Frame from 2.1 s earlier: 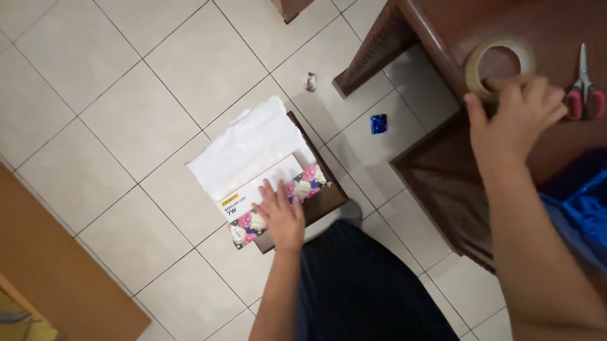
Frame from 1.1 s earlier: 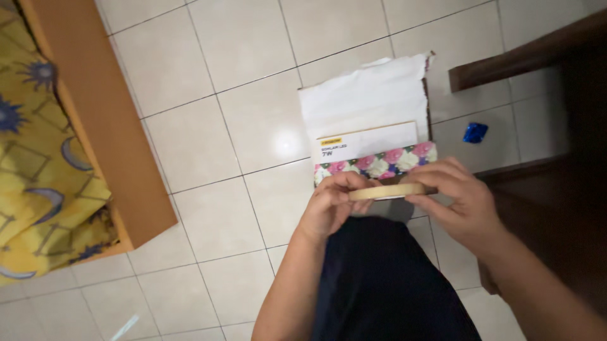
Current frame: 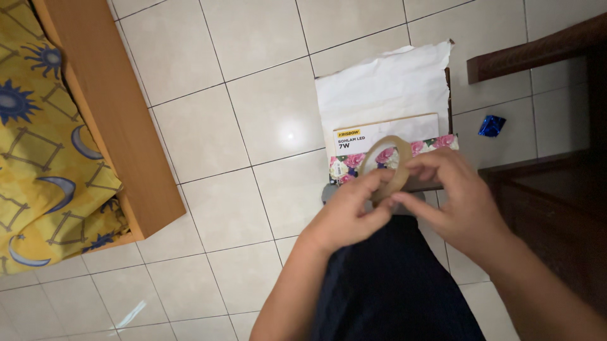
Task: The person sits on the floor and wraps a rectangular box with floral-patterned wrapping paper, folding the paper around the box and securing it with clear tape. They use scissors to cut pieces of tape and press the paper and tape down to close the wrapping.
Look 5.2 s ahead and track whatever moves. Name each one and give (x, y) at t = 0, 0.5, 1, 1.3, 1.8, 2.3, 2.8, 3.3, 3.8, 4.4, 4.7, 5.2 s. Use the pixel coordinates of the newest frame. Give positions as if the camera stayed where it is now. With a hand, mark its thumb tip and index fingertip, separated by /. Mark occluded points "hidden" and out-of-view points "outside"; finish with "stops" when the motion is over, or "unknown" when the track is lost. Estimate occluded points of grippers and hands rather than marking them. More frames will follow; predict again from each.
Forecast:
roll of clear tape: (385, 169) (384, 166) (399, 191) (401, 187) (409, 192) (402, 202) (400, 207) (407, 205) (398, 172) (401, 155) (396, 151) (414, 193)
left hand: (392, 205)/(396, 176) (398, 197)/(397, 170) (369, 206)/(384, 206) (376, 199)/(394, 203) (385, 198)/(401, 190) (397, 205)/(398, 212) (391, 201)/(389, 207) (391, 198)/(396, 202) (372, 193)/(382, 180) (410, 192)/(408, 177) (410, 190)/(407, 175) (374, 196)/(395, 193)
right hand: (398, 200)/(409, 164) (400, 191)/(408, 176) (426, 192)/(415, 172) (423, 190)/(413, 173) (413, 219)/(416, 179) (393, 222)/(397, 203) (393, 215)/(400, 191) (396, 213)/(406, 185) (431, 189)/(462, 153) (417, 190)/(434, 160) (415, 185)/(427, 168) (432, 202)/(418, 182)

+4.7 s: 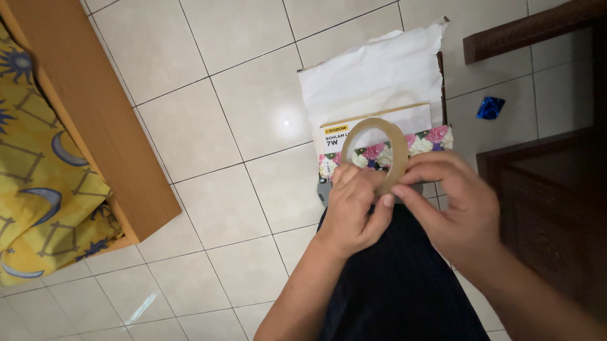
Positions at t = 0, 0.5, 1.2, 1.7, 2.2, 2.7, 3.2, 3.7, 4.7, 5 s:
roll of clear tape: (375, 156) (396, 199) (396, 200) (393, 200) (385, 210) (384, 196) (385, 170) (378, 166) outside outside
left hand: (392, 196)/(388, 181) (356, 203)/(377, 199) (366, 202)/(390, 200) (370, 207)/(384, 202) (368, 193)/(382, 201) (352, 185)/(369, 190) (379, 202)/(373, 190) (394, 202)/(383, 190) outside outside
right hand: (396, 191)/(407, 174) (416, 208)/(400, 188) (415, 210)/(405, 191) (409, 233)/(412, 188) (379, 231)/(389, 222) (381, 213)/(390, 196) (398, 192)/(416, 162) (398, 198)/(404, 181) outside unknown

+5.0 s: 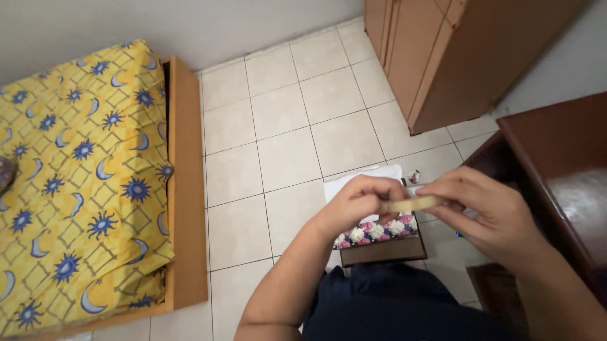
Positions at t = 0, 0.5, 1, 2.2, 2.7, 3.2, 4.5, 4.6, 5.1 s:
roll of clear tape: (414, 204) (415, 197) (422, 203) (433, 220) (435, 219) (420, 218) (413, 248) (411, 249) (406, 243)
left hand: (379, 210)/(395, 214) (388, 199)/(396, 204) (375, 218)/(417, 214) (397, 230)/(392, 236) (418, 230)/(402, 241) (408, 228)/(410, 225) (397, 238)/(403, 240) (396, 237)/(402, 240) (397, 228)/(397, 233)
right hand: (435, 211)/(425, 190) (428, 207)/(420, 184) (441, 210)/(433, 191) (448, 226)/(436, 213) (448, 225)/(439, 214) (439, 244)/(447, 203) (441, 262)/(429, 234) (442, 258)/(428, 236) (440, 231)/(430, 225)

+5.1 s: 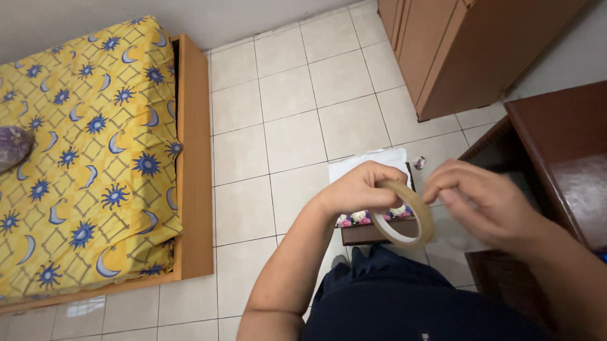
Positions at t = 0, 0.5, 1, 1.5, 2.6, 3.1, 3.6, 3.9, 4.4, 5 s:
roll of clear tape: (401, 214) (416, 208) (422, 196) (415, 201) (465, 225) (474, 216) (478, 219) (478, 221) (479, 218) (580, 154)
red-handled scissors: hidden hidden outside outside outside outside (535, 204) (531, 202) (553, 205) outside
piece of clear tape: hidden hidden hidden (447, 168) (479, 185) (483, 170) (494, 168) (496, 169) (509, 155) outside
left hand: (394, 201)/(394, 205) (408, 200)/(421, 163) (438, 231)/(419, 153) (432, 199)/(431, 173) (473, 213)/(485, 173) (488, 205)/(487, 157) (494, 209)/(499, 158) (495, 210)/(501, 160) (503, 201)/(502, 151) outside
right hand: (433, 202)/(423, 196) (426, 197)/(427, 185) (444, 167)/(440, 166) (471, 159)/(472, 155) outside (586, 200)/(596, 193) (539, 230)/(510, 201) (534, 230)/(504, 201) (547, 221)/(527, 203) outside

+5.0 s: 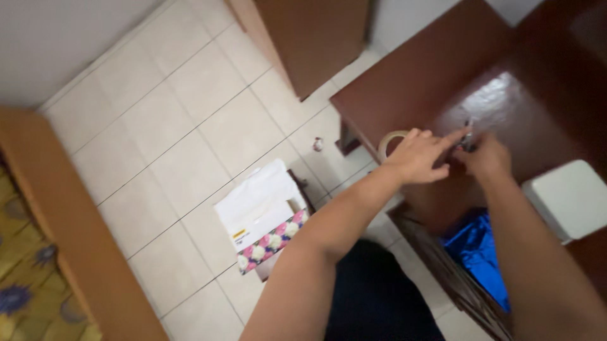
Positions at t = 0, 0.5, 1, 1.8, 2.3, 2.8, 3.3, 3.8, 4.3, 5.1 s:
red-handled scissors: (467, 139) (463, 157) stops
piece of clear tape: (467, 131) (457, 127) (321, 181) (308, 220) (318, 224) (313, 220) (302, 224) (304, 221) (301, 222) hidden
left hand: (448, 169)/(472, 122) (445, 176)/(446, 121) (329, 215)/(312, 178) (308, 259)/(304, 239) (290, 257)/(277, 243) (279, 240)/(276, 232) (282, 239)/(276, 235) (282, 239)/(276, 236) (281, 239)/(275, 237) (282, 239)/(272, 228)
right hand: (449, 148)/(472, 140) (477, 124)/(460, 120) (330, 184)/(326, 182) (309, 223)/(308, 219) (320, 227)/(319, 224) (317, 223)/(315, 220) (304, 227)/(304, 225) (306, 224)/(309, 222) (298, 225)/(309, 215) (303, 223)/(304, 208)

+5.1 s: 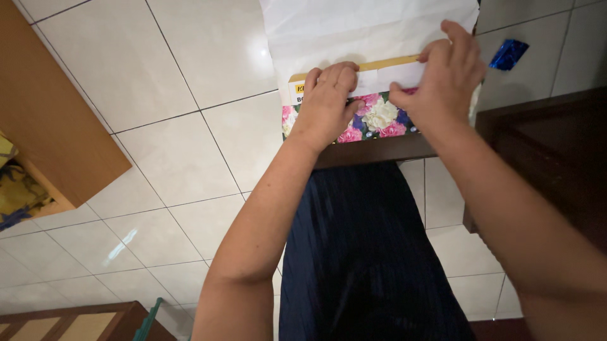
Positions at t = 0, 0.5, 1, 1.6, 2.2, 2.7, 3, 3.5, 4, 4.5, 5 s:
roll of clear tape: hidden hidden hidden outside outside (505, 89) (427, 92) (386, 94) (383, 100) (411, 152) (410, 174)
floral wrapping paper: (372, 54) (370, 52) (369, 51) (367, 28) stops
white and yellow LED bulb box: (372, 87) (370, 86) (367, 85) (364, 78) stops
left hand: (360, 106)/(354, 79) (350, 108)/(392, 90) (345, 106)/(373, 90) (483, 117)/(513, 88) outside (419, 90)/(452, 73) (346, 91)/(372, 80) (318, 98)/(341, 91) (328, 103)/(352, 94) (334, 149)/(358, 145) (344, 175)/(364, 163)
right hand: (401, 88)/(428, 61) (425, 88)/(465, 61) (428, 86)/(460, 63) outside outside (508, 175)/outside (442, 164)/(533, 99) (375, 179)/(438, 122) (401, 162)/(436, 134) (434, 175)/(475, 131) (442, 191)/(456, 167)

